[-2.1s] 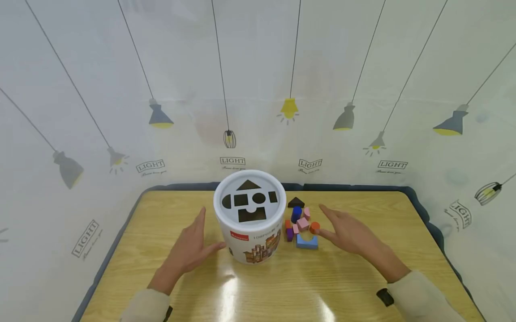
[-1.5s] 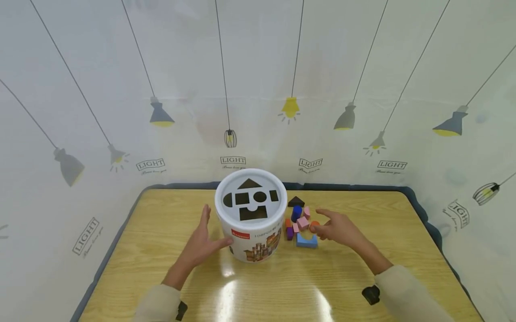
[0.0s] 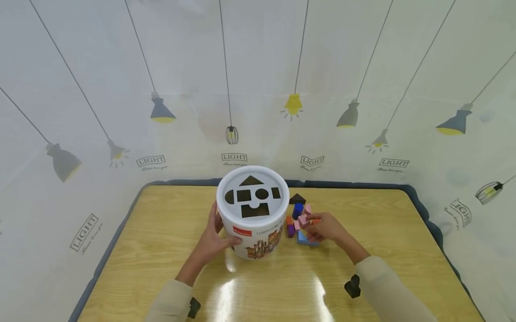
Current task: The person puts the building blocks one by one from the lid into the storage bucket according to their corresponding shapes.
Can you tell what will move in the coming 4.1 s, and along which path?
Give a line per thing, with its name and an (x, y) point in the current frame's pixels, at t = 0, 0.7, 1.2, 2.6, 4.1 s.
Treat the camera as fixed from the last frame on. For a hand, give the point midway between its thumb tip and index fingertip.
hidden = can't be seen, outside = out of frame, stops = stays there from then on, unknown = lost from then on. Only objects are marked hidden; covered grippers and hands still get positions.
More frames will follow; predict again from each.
pink cube block: (303, 220) (303, 220) (303, 219) (307, 207) (286, 178)
right hand: (304, 220) (301, 216) (301, 215) (305, 204) (283, 180)

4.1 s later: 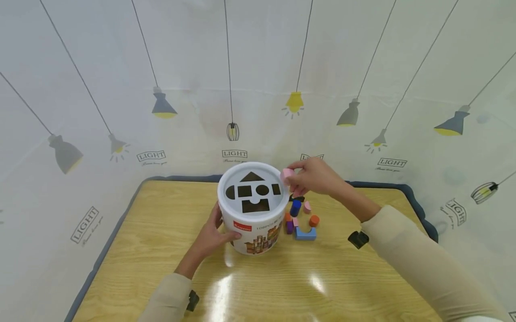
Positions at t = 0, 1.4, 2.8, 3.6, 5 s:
pink cube block: (287, 175) (245, 187) hidden hidden hidden
right hand: (284, 177) (244, 187) (290, 177) (301, 199) (302, 229)

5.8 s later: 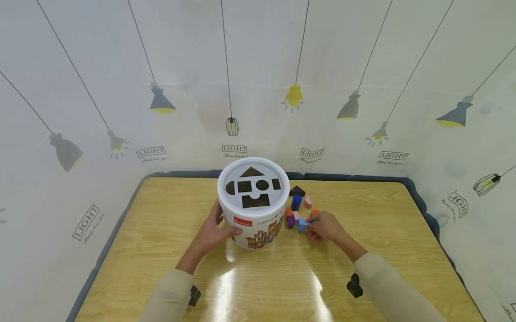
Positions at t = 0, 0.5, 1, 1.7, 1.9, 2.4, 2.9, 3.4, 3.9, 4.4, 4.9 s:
light blue arch block: (305, 226) (302, 212) (299, 197) (298, 185) (295, 181) (276, 186) (259, 189) (250, 190) (250, 198) (253, 199) (255, 201)
right hand: (305, 223) (302, 210) (299, 200) (299, 187) (297, 184) (279, 187) (263, 190) (254, 190) (255, 197) (270, 187) (287, 176)

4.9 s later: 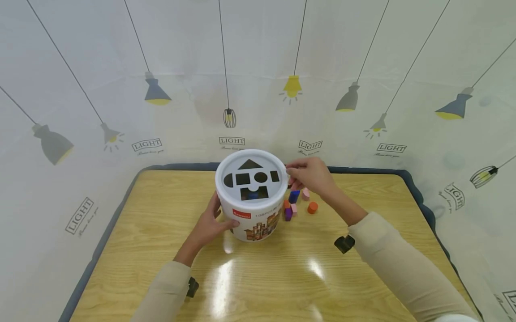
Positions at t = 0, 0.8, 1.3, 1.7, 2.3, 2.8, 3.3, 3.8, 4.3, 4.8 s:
orange cylinder block: (312, 207) (312, 207) (312, 207) (312, 205) (311, 205) (312, 206) (313, 201) (310, 193) (301, 188) (295, 188)
right hand: (286, 170) (305, 183) (307, 192) (307, 201) (305, 203) (306, 204) (308, 199) (302, 193) (296, 189) (288, 191)

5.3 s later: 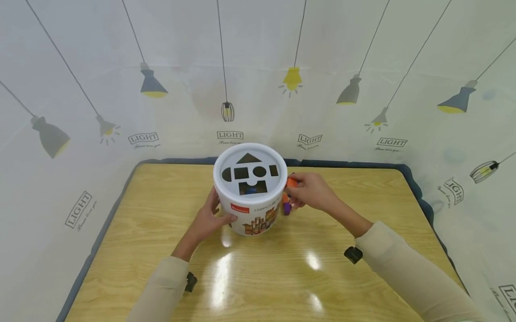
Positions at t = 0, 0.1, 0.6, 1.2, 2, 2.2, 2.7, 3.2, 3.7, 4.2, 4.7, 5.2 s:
orange cylinder block: (291, 182) (292, 182) (292, 182) (293, 178) (290, 173) (286, 171) (270, 170) (258, 170) (248, 171) (235, 171) (241, 164) (260, 154)
right hand: (282, 185) (283, 183) (284, 184) (286, 177) (283, 173) (278, 172) (262, 173) (253, 173) (243, 173) (231, 174) (237, 170) (255, 159)

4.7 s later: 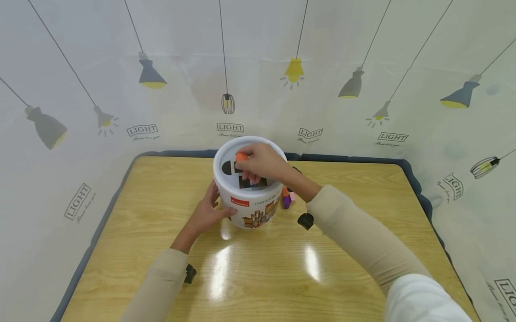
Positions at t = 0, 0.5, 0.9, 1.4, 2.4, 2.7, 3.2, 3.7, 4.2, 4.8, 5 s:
orange cylinder block: (241, 158) (261, 148) (268, 146) (265, 150) (255, 182) stops
right hand: (237, 164) (255, 153) (263, 153) (260, 156) (279, 147) (292, 149) (295, 166) (294, 176) (292, 179) (295, 174) (294, 172)

